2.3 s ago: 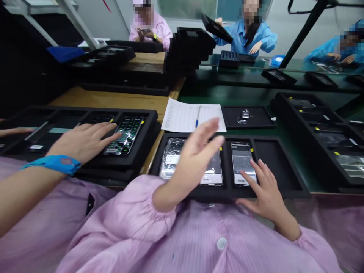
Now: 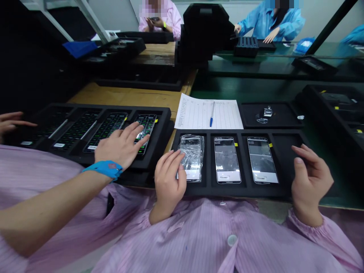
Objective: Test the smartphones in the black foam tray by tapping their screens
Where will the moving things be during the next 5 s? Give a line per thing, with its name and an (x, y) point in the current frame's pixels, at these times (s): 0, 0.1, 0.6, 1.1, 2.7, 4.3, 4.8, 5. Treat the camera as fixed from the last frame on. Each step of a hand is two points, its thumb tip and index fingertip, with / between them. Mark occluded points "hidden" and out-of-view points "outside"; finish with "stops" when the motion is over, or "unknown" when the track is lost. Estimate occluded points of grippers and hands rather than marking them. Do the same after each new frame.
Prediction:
left hand: (181, 166)/(187, 155) (181, 166)/(187, 155) (181, 166)/(188, 155) (184, 166)/(187, 153) (188, 162)/(189, 145) unknown
right hand: (296, 158)/(296, 150) (297, 158)/(296, 150) (297, 158)/(292, 152) (294, 158)/(292, 152) (291, 158)/(286, 153) unknown

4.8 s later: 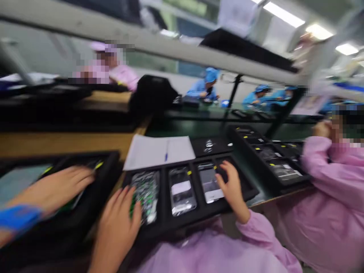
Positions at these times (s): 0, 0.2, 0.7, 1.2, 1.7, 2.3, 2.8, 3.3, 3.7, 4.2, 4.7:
left hand: (141, 203)/(141, 187) (136, 210)/(134, 196) (137, 210)/(136, 195) (137, 211)/(138, 194) (135, 213)/(134, 194) (125, 217)/(124, 193) (129, 214)/(128, 192) (130, 214)/(130, 193) (130, 216)/(131, 193) (130, 215)/(130, 193) (122, 236)/(133, 223)
right hand: (218, 177)/(219, 168) (218, 178)/(223, 165) (192, 209)/(187, 198) (194, 197)/(192, 180) (195, 199)/(194, 181) (204, 189)/(205, 174) (207, 188)/(208, 168) (195, 203)/(186, 192) (199, 197)/(194, 182) (208, 189)/(207, 173) (203, 198)/(196, 192)

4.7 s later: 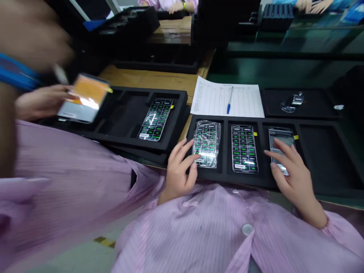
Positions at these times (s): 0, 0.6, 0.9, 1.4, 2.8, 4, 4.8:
left hand: (194, 163)/(202, 157) (199, 174)/(210, 162) (203, 178)/(213, 169) (206, 169)/(219, 156) (206, 154)/(215, 145) (204, 147)/(204, 136) unknown
right hand: (272, 165)/(263, 154) (273, 176)/(260, 169) (266, 179)/(254, 173) (307, 169)/(289, 162) (342, 175)/(310, 161) (298, 153)/(293, 146) (298, 156)/(295, 150)

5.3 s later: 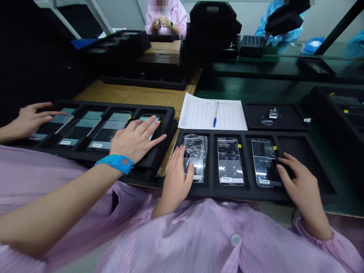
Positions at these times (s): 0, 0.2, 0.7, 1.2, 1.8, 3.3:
right hand: (278, 166)/(276, 161) (278, 166)/(277, 160) (279, 166)/(277, 160) (279, 166)/(277, 160) (279, 166)/(278, 159) (243, 177)/(238, 168)

